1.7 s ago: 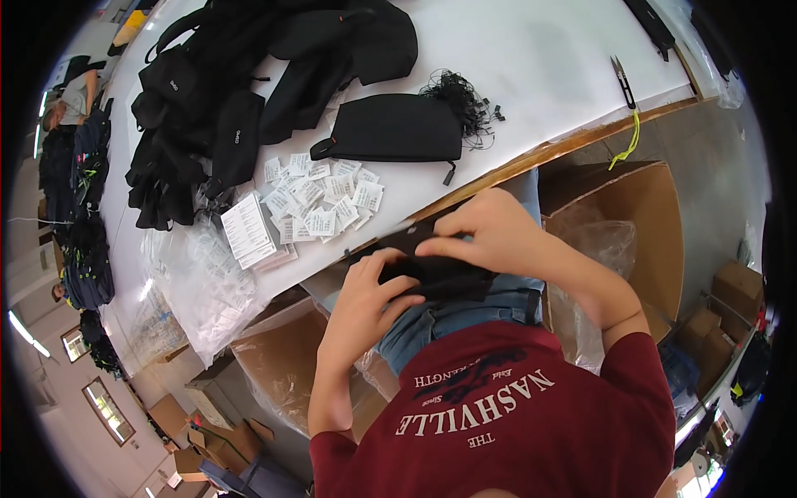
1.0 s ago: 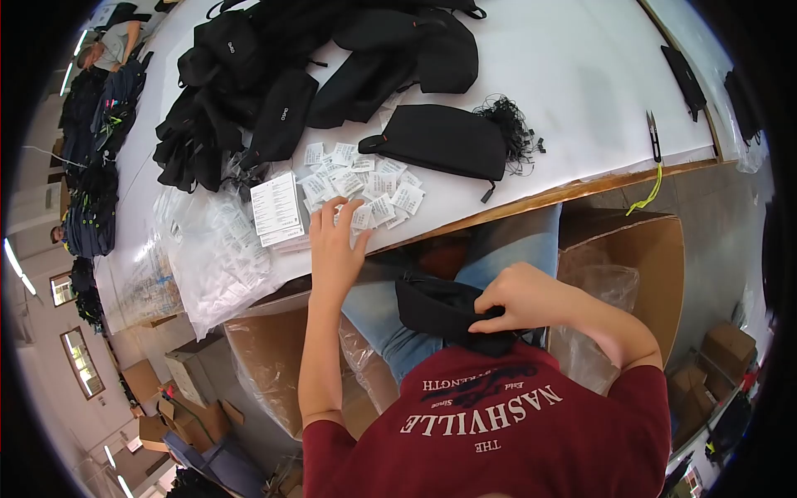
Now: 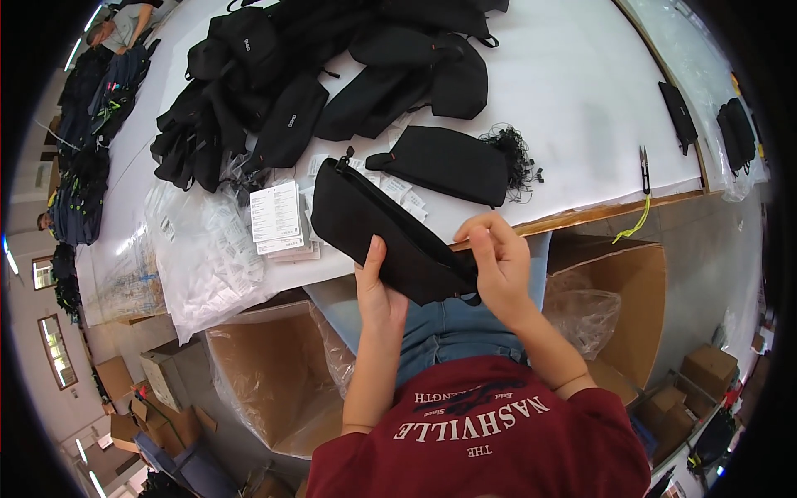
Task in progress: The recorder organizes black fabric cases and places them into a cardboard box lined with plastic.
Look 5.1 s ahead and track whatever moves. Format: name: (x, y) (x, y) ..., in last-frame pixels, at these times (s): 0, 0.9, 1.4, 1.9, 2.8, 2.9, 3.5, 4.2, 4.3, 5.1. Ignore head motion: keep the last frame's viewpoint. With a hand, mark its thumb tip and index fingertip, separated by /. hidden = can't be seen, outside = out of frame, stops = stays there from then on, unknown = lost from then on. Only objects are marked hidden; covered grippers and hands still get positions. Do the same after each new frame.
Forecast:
black zippered fabric case: (389, 234) (378, 249) (375, 241) (378, 236) (404, 254) (390, 249) (356, 251) (396, 273) (396, 286) (553, 108)
left hand: (367, 238)/(378, 221) (352, 262)/(362, 231) (350, 260)/(358, 230) (366, 249)/(355, 223) (392, 242)/(395, 221) (376, 236)/(385, 218) (343, 238)/(352, 217) (331, 269)/(341, 235) (353, 283)/(312, 237) (285, 254)/(259, 234)

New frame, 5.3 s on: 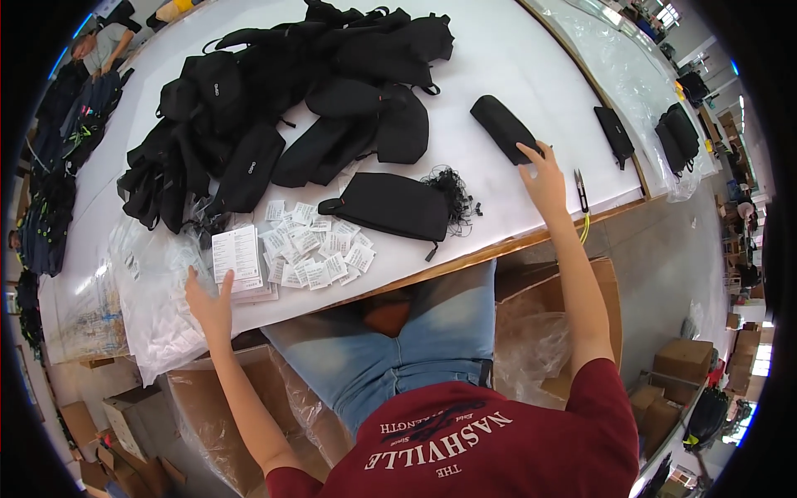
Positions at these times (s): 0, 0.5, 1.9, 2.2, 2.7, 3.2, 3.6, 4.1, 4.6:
folded paper hang tag: (237, 259) (238, 255) (318, 271) (376, 279) (388, 281) (396, 285) (395, 306) (412, 264) (411, 257)
black tag string: hidden (479, 212) (493, 219) (414, 270) (407, 265) (409, 272) (404, 288) (426, 260) (426, 259)
left hand: (226, 276)/(195, 268) (240, 267)/(207, 256) (323, 276)/(299, 245) (396, 285)/(382, 264) (395, 279)/(386, 277) (393, 287)/(396, 279) (394, 290)/(397, 289) (355, 221)/(354, 216) (410, 286)/(408, 275)
right hand: (522, 163)/(523, 142) (480, 218)/(485, 212) (501, 213)/(504, 217) (419, 271)/(422, 269) (409, 269)/(416, 264) (415, 274)/(416, 265) (409, 292)/(410, 287) (421, 275)/(421, 276) (439, 236)/(438, 241)

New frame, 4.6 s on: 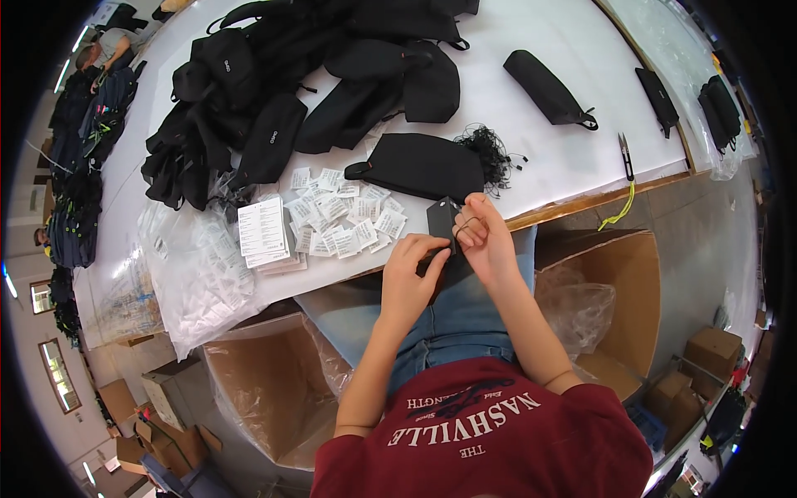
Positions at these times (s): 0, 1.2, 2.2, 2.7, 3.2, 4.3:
black zippered fabric case: (423, 166) (439, 187) (442, 204) (442, 204) (442, 204) (449, 215)
folded paper hang tag: (442, 224) (428, 240) (408, 276) hidden hidden (466, 276)
black tag string: (460, 227) (435, 249) (406, 255) (427, 264) (433, 269) hidden
left hand: (443, 254)/(441, 243) (398, 221)/(383, 213) (391, 260)/(389, 256) (413, 275)/(410, 268) (430, 275)/(422, 271) (440, 282)/(438, 277)
right hand: (474, 201)/(472, 206) (434, 255)/(434, 253) (426, 263)/(426, 259) (445, 255)/(448, 254) (438, 265)/(449, 274) (482, 233)/(472, 249)

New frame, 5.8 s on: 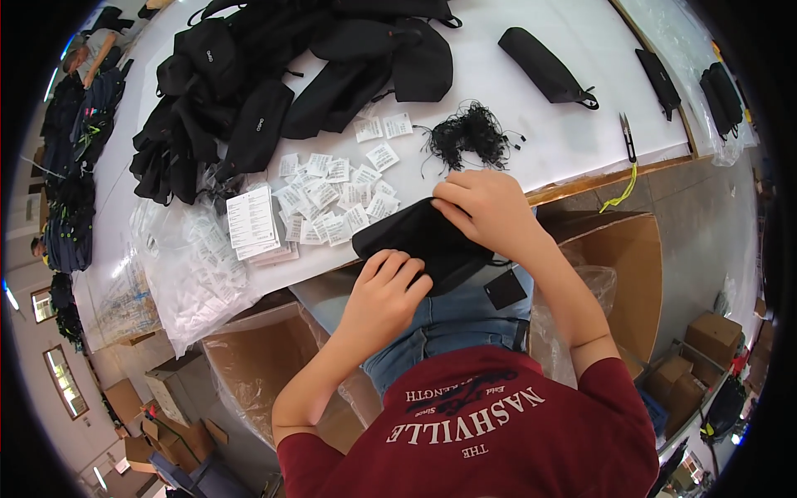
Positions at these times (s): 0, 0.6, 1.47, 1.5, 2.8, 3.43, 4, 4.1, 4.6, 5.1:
black zippered fabric case: (426, 243) (412, 219) (367, 256) (371, 257) (412, 199) (428, 205) (414, 207) (412, 209) (369, 228) (386, 229)
folded paper hang tag: (504, 290) (515, 249) (527, 187) (530, 174) (460, 143) hidden hidden hidden hidden hidden
small white desiccant packet: hidden hidden hidden hidden hidden hidden (373, 205) (419, 212) hidden hidden
left hand: (412, 290)/(422, 278) (407, 254)/(410, 224) (359, 265)/(353, 257) (363, 268)/(356, 259) (429, 228)/(414, 219) (419, 215)/(406, 193) (357, 222)/(345, 217) (393, 222)/(384, 210) (359, 259)/(372, 218) (378, 242)/(375, 212)
right hand: (438, 210)/(448, 204) (478, 246)/(491, 224) (572, 222)/(525, 202) (560, 196)/(524, 188) (469, 153)/(494, 172) (461, 230)/(468, 211) (450, 230)/(465, 219) (447, 234)/(461, 222) (419, 257)/(420, 237) (464, 229)/(457, 215)

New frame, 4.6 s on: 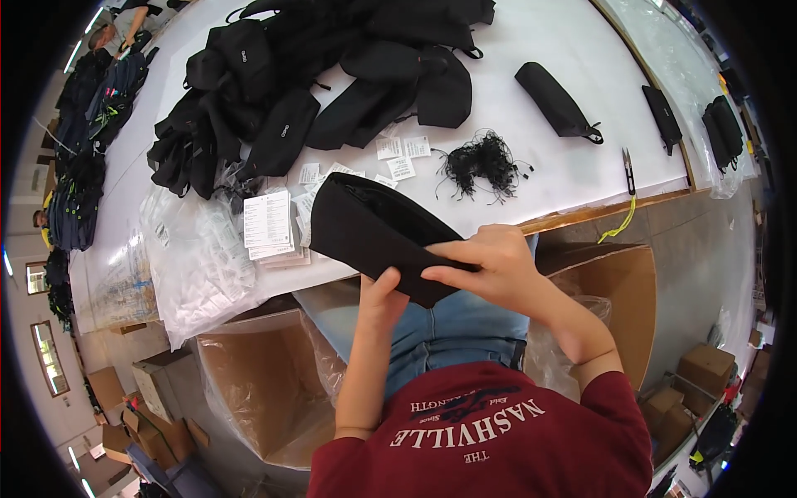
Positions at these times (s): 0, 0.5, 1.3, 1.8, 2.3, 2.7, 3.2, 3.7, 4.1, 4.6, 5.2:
black zippered fabric case: (389, 238) (401, 242) (434, 261) (436, 262) (376, 230) (369, 235) (431, 236) (446, 234) (432, 266) stops
left hand: (375, 268)/(388, 231) (393, 253)/(391, 225) (435, 276)/(424, 236) (421, 264)/(431, 240) (356, 226)/(375, 230) (329, 225)/(359, 209) (359, 243)/(335, 202) (337, 222)/(309, 184) (383, 257)/(379, 243) (395, 253)/(387, 226) (380, 257)/(380, 242)
right hand: (433, 268)/(435, 250) (477, 245)/(470, 232) (458, 212)/(457, 196) (457, 209)/(461, 197) (426, 318)/(424, 303) (432, 322)/(426, 302) (447, 259)/(441, 225) (470, 246)/(462, 222) (458, 245)/(440, 221) (465, 255)/(459, 212) (491, 248)/(480, 233)

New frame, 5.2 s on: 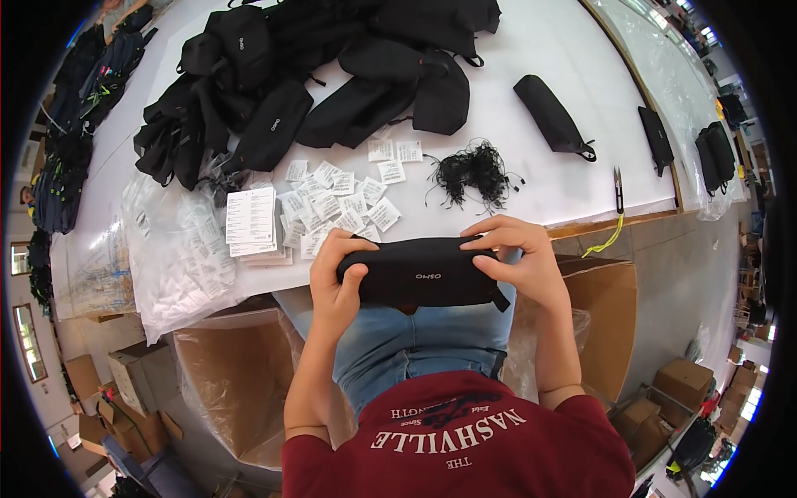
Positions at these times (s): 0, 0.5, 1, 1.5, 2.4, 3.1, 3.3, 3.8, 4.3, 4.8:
black zippered fabric case: (421, 271) (528, 128) (547, 113) (539, 115) stops
folded paper hang tag: (250, 220) (250, 220) (250, 220) (251, 219) (344, 246) (355, 285) (368, 267) (382, 270) (392, 267) (406, 304)
black tag string: hidden hidden hidden hidden (454, 168) (451, 153) (401, 241) (401, 250) (406, 249) (412, 274)
left hand: (369, 264)/(369, 248) (275, 241)/(263, 220) (243, 237)/(215, 224) (253, 234)/(224, 224) (337, 264)/(328, 244) (387, 300)/(377, 261) (394, 273)/(377, 244) (392, 265)/(389, 253) (389, 269)/(392, 251) (388, 276)/(402, 266)
right hand: (481, 261)/(472, 245) (580, 154)/(579, 138) (578, 130)/(596, 115) (569, 139)/(583, 122) (446, 175)/(450, 171) (459, 152)/(461, 160) (406, 238)/(408, 238) (406, 255)/(410, 249) (411, 254)/(416, 247) (415, 279)/(419, 269)

